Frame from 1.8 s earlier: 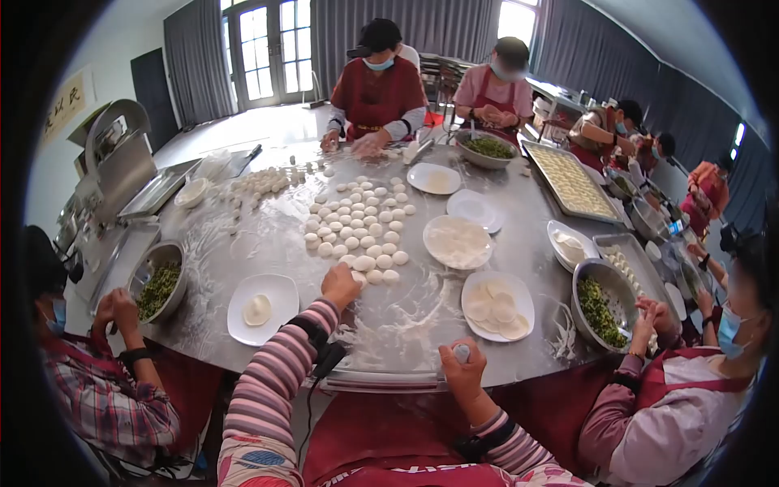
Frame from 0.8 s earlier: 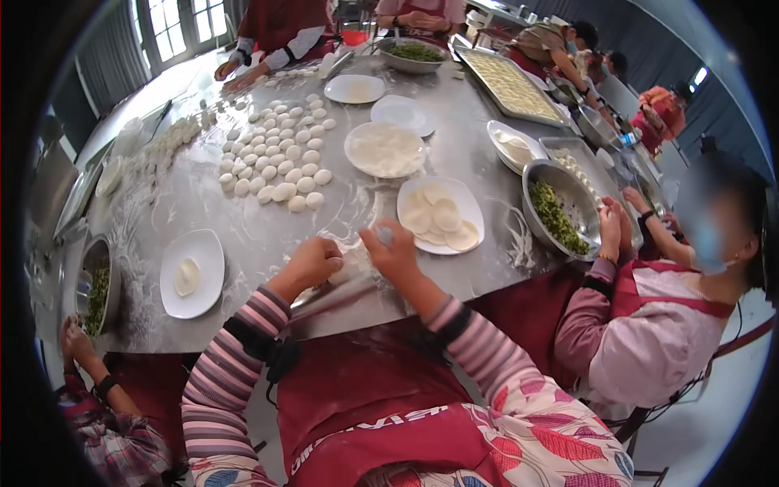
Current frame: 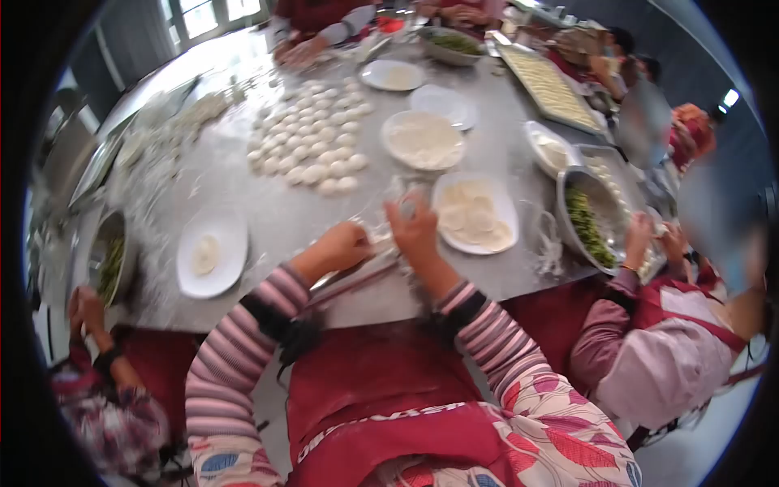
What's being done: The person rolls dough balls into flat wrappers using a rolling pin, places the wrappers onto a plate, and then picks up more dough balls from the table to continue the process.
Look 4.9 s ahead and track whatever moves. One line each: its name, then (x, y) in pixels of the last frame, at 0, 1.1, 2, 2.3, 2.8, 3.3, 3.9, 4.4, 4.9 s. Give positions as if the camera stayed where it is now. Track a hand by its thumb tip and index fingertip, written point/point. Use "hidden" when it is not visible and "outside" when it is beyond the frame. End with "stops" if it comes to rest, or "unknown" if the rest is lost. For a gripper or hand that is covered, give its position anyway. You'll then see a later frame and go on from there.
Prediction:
metal rolling pin with handle: (359, 275) (357, 286) (358, 282) (360, 310) (345, 311) (361, 306) (354, 310) (360, 309) (364, 296)
white dough piece: (379, 247) (370, 256) (375, 250) (370, 269) (325, 262) (220, 247) stops
white dough piece: (347, 184) (347, 184) (347, 184) (347, 184) (347, 184) (343, 183) (316, 277) (362, 274) (376, 266)
left hand: (366, 253)/(363, 249) (360, 258)/(356, 256) (361, 253)/(362, 250) (356, 256)/(357, 257) (312, 261)/(310, 255) (341, 195)/(351, 176) (329, 234)/(313, 224) (364, 261)/(359, 251) (369, 267)/(365, 265)
right hand: (385, 208)/(398, 205) (396, 219)/(409, 217) (394, 211)/(406, 209) (410, 256)/(423, 252) (417, 257)/(426, 260) (411, 255)/(423, 256) (413, 260)/(425, 262) (411, 254)/(421, 257) (406, 236)/(418, 238)

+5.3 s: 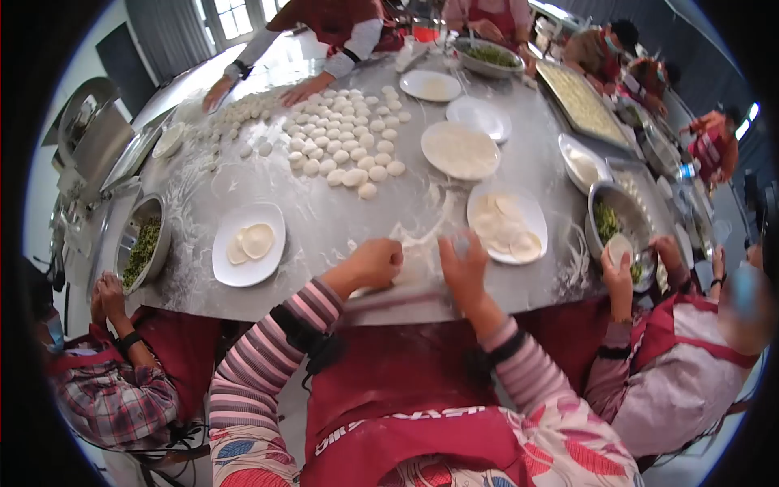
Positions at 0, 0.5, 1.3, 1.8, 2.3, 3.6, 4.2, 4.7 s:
metal rolling pin with handle: (394, 298) (389, 272) (392, 287) (391, 276) (397, 277) (382, 305) (384, 302) (393, 293)
white dough piece: (409, 267) (408, 249) (413, 258) (409, 248) (416, 250) (246, 224) stops
white dough piece: hidden hidden hidden hidden hidden hidden (389, 272) (410, 267)
white dough piece: (368, 191) (368, 191) (368, 191) (368, 191) (368, 191) (368, 191) (394, 224) (394, 224)
left hand: (397, 267)/(396, 261) (396, 254)/(391, 251) (398, 262)/(395, 260) (399, 256)/(394, 255) (402, 253)/(400, 249) (356, 183)/(358, 169) (392, 263)/(388, 261) (398, 267)/(395, 264)
right hand: (440, 243)/(452, 239) (418, 203)/(433, 197) (434, 221)/(447, 219) (428, 214)/(441, 211) (429, 215)/(440, 213) (446, 256)/(458, 258) (441, 252)/(455, 251) (438, 233)/(451, 229)

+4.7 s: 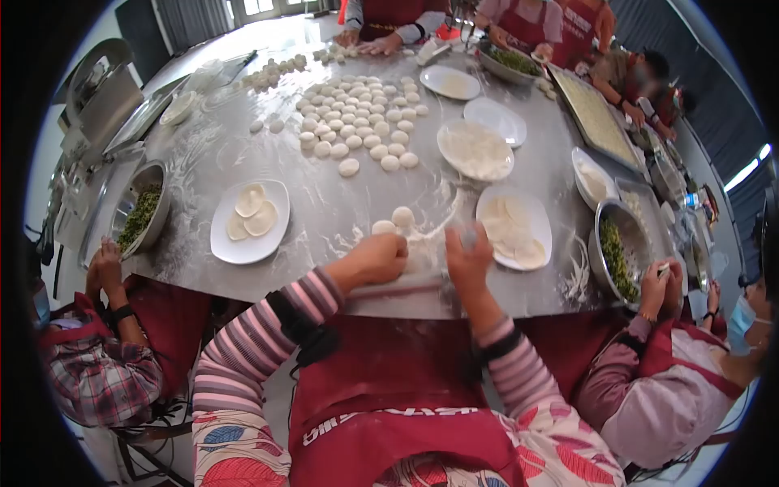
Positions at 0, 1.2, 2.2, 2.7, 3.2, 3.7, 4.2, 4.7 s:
metal rolling pin with handle: (397, 286) (395, 308) (402, 271) (401, 282) (395, 288) (378, 298) (398, 297) (402, 279)
white dough piece: (415, 262) (419, 257) (423, 245) (417, 258) (417, 258) (266, 219) (255, 205) (255, 205)
white dough piece: (383, 229) (383, 229) (383, 229) (383, 229) (383, 229) (383, 229) (408, 266) (420, 249)
left hand: (404, 261)/(400, 258) (413, 247)/(411, 242) (417, 244)/(409, 245) (411, 250)/(406, 248) (406, 259)/(399, 254) (285, 188)/(279, 182) (407, 254)/(400, 247) (409, 261)/(407, 256)
right hand: (448, 231)/(461, 229) (452, 273)/(467, 273) (442, 211)/(455, 208) (447, 227)/(462, 226) (450, 233)/(463, 231) (454, 255)/(464, 259) (454, 250)/(466, 249) (444, 220)/(460, 215)

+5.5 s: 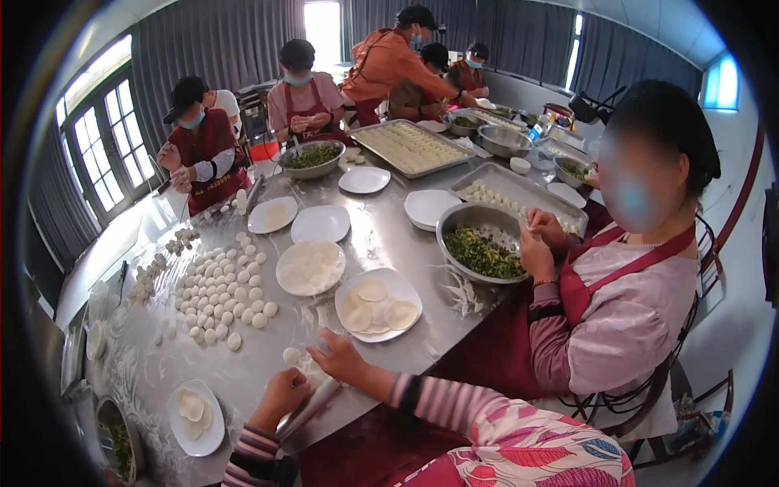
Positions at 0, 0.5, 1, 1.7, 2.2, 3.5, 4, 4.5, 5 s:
metal rolling pin with handle: (309, 407) (304, 401) (305, 401) (306, 406) (300, 400) (298, 399) (298, 406) (311, 430) (315, 428)
white dough piece: (312, 380) (306, 373) (307, 373) (311, 380) (307, 367) (306, 369) (307, 379) (264, 400) (200, 415)
left hand: (307, 390)/(304, 388) (302, 376)/(299, 376) (304, 378)/(299, 378) (301, 385)/(298, 386) (305, 378)/(301, 380) (296, 377)/(293, 380) (291, 385)/(290, 389) (255, 400)/(249, 395) (272, 358)/(265, 356)
right hand: (308, 349)/(316, 334) (294, 339)/(303, 326) (298, 341)/(305, 327) (308, 350)/(315, 336) (297, 340)/(306, 330) (295, 335)/(303, 329) (299, 339)/(308, 332) (339, 367)/(347, 368) (337, 375)/(347, 370)

